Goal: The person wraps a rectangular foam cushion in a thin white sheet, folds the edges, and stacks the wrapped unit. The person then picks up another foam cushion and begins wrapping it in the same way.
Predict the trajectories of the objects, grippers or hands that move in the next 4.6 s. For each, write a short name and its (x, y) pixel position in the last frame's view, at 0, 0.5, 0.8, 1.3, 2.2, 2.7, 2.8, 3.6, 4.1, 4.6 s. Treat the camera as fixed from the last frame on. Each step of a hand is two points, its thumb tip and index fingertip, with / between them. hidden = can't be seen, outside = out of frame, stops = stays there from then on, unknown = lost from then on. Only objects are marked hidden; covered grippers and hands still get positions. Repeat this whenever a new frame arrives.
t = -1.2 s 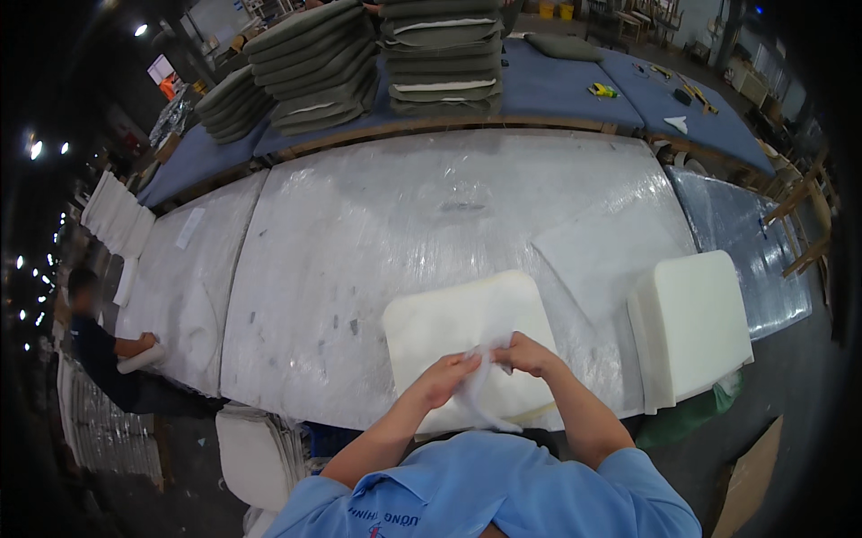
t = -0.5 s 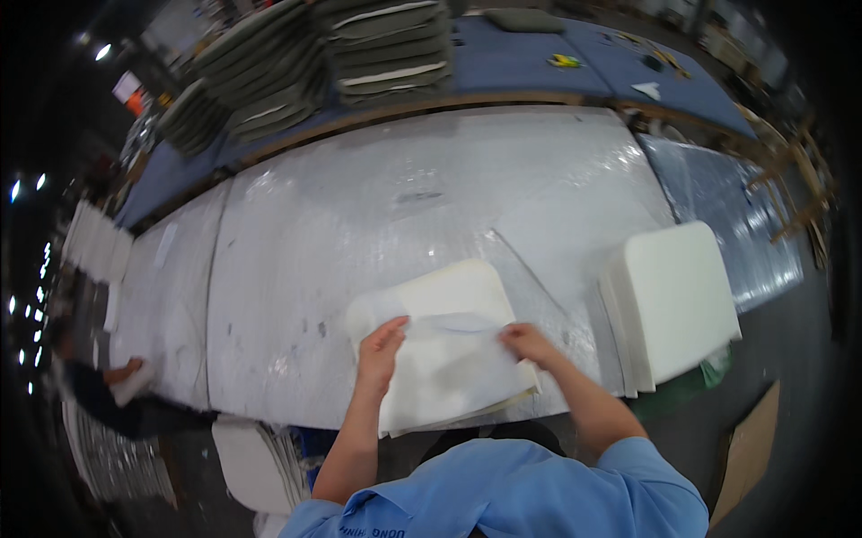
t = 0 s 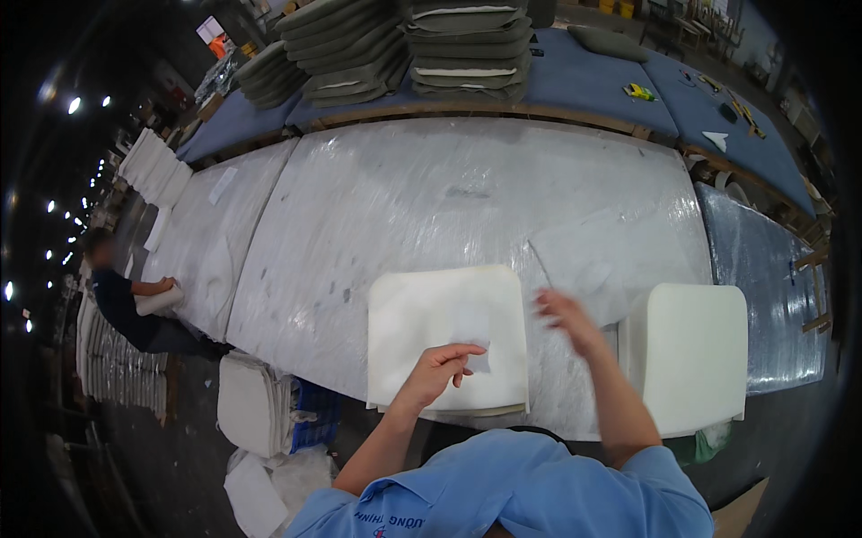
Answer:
thin white sheet piece: (471, 336) (487, 360) (483, 365) (478, 375) (496, 297) (499, 290) (501, 292) (503, 289) (493, 285) (499, 283)
left hand: (466, 361)/(484, 350) (479, 369)/(478, 363) (477, 367)/(479, 370) (482, 356)/(488, 360) (481, 290)/(478, 286) (481, 278)/(480, 265) (488, 290)/(487, 273) (508, 316)/(507, 293) (499, 317)/(502, 291) (500, 317)/(505, 291)
right hand: (550, 299)/(547, 291) (485, 342)/(478, 346) (480, 335)/(475, 338) (542, 306)/(537, 306) (516, 308)/(518, 312) (517, 304)/(519, 309) (517, 303)/(519, 309) (508, 275)/(506, 280) (501, 266)/(498, 270) (511, 260)/(508, 263)

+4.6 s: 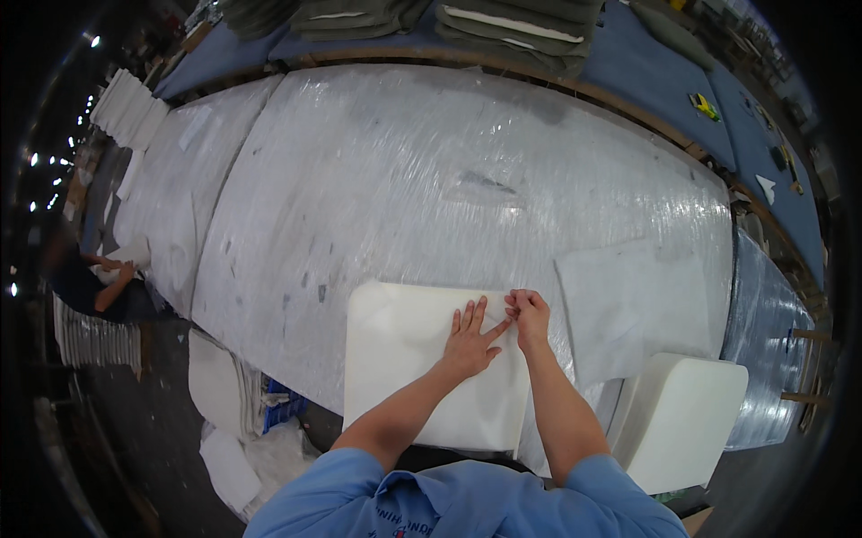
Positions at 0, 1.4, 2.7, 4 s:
left hand: (498, 349)/(509, 320) (443, 298)/(444, 298) (527, 396)/(521, 399) (586, 456)/(583, 435)
right hand: (524, 285)/(519, 287) (494, 297)/(491, 285) (525, 400)/(528, 392) (646, 500)/(647, 500)

